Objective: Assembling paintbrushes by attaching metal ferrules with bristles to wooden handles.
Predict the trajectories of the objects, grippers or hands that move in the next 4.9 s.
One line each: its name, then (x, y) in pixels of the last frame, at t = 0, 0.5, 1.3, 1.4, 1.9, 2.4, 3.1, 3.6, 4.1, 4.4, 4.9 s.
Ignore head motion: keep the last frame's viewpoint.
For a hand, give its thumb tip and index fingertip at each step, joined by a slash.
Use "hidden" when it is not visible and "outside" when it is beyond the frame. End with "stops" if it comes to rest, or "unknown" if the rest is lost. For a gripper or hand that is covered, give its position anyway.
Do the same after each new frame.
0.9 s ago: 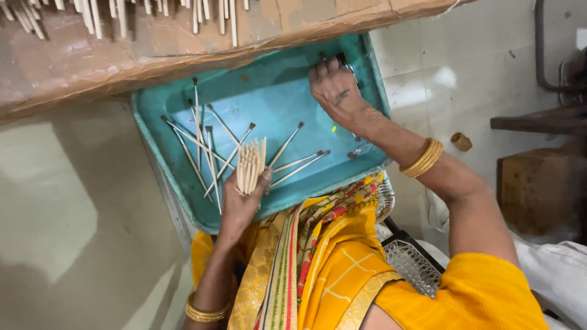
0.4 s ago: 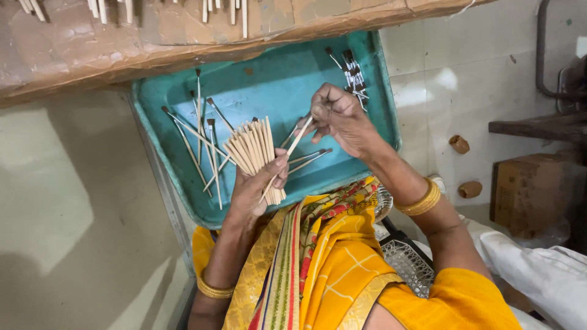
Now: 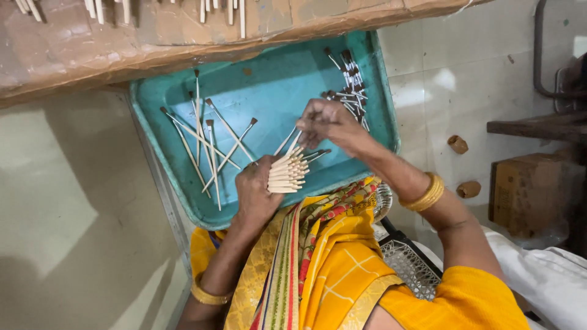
bundle of wooden handles: (286, 173) (250, 158) (272, 161) (265, 158) (252, 156) (287, 166) (254, 155) (261, 155) (291, 157) (257, 150) (258, 153)
wooden-handled paintbrush: (293, 144) (272, 135) (243, 122) stops
wooden-handled paintbrush: hidden hidden hidden hidden (282, 148) (296, 134) (300, 138) hidden hidden hidden hidden
wooden-handled paintbrush: hidden hidden hidden hidden hidden hidden (278, 155) (293, 144) (294, 130) (257, 105) (257, 105)
wooden-handled paintbrush: hidden hidden hidden hidden hidden hidden hidden hidden hidden (275, 144) (294, 144)
left hand: (286, 171)/(283, 159) (271, 159)/(269, 148) (279, 166)/(276, 157) (277, 167)/(274, 158) (274, 153)/(277, 144) (282, 168)/(280, 151) (279, 154)/(280, 147) (285, 162)/(284, 151) (278, 172)/(278, 150) (282, 155)/(273, 138) (288, 158)/(289, 149)
right hand: (303, 119)/(305, 123) (306, 83)/(310, 78) (331, 64)/(336, 50) (332, 80)/(337, 71) (312, 98)/(309, 100) (309, 115)/(308, 118) (315, 93)/(315, 92) (307, 117)/(309, 120) (323, 93)/(336, 67) (324, 76)/(324, 71) (311, 115)/(315, 113)

